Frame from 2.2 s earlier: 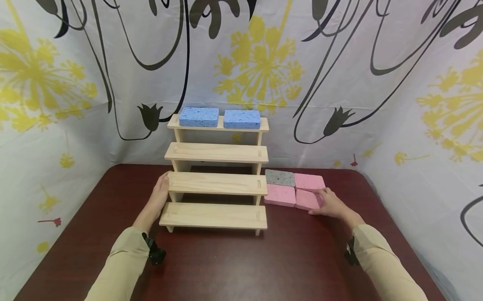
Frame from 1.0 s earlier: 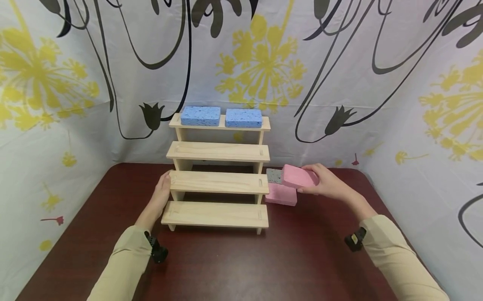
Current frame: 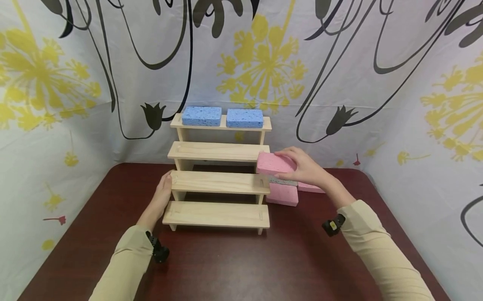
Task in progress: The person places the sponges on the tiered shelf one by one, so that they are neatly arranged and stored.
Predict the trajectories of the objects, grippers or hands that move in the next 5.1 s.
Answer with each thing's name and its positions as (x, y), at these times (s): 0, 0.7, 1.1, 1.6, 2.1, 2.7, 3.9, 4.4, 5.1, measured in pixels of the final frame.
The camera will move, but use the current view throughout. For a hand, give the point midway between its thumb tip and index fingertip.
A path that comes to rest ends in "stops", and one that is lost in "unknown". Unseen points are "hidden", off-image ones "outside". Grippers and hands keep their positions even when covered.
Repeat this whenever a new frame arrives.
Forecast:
pink sponge: (275, 165) (241, 152) (226, 149) (208, 148) (205, 147) stops
right hand: (280, 166) (246, 154) (230, 149) (214, 148) (210, 148) (233, 150) (227, 157) (272, 147) (310, 173)

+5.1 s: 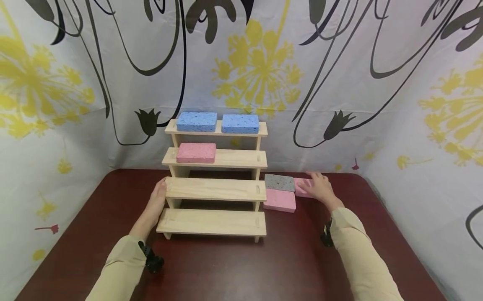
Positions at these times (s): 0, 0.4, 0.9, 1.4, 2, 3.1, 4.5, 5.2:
pink sponge: (308, 187) (308, 187) (310, 190) (300, 175) (277, 157) (237, 153) stops
right hand: (308, 178) (311, 187) (315, 191) (305, 177) (283, 159) (242, 154) (282, 178) (287, 201)

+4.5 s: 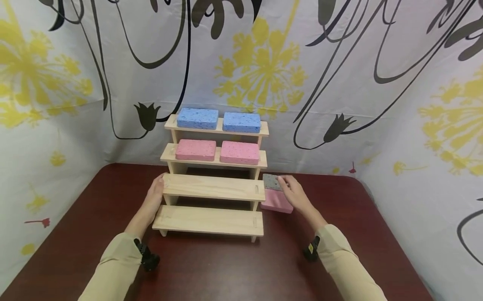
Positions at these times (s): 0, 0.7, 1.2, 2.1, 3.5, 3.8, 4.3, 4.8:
pink sponge: (277, 201) (276, 200) (283, 194) (219, 185) (195, 181) stops
right hand: (281, 178) (285, 202) (292, 197) (230, 185) (216, 181) (244, 180) (284, 174) (284, 184)

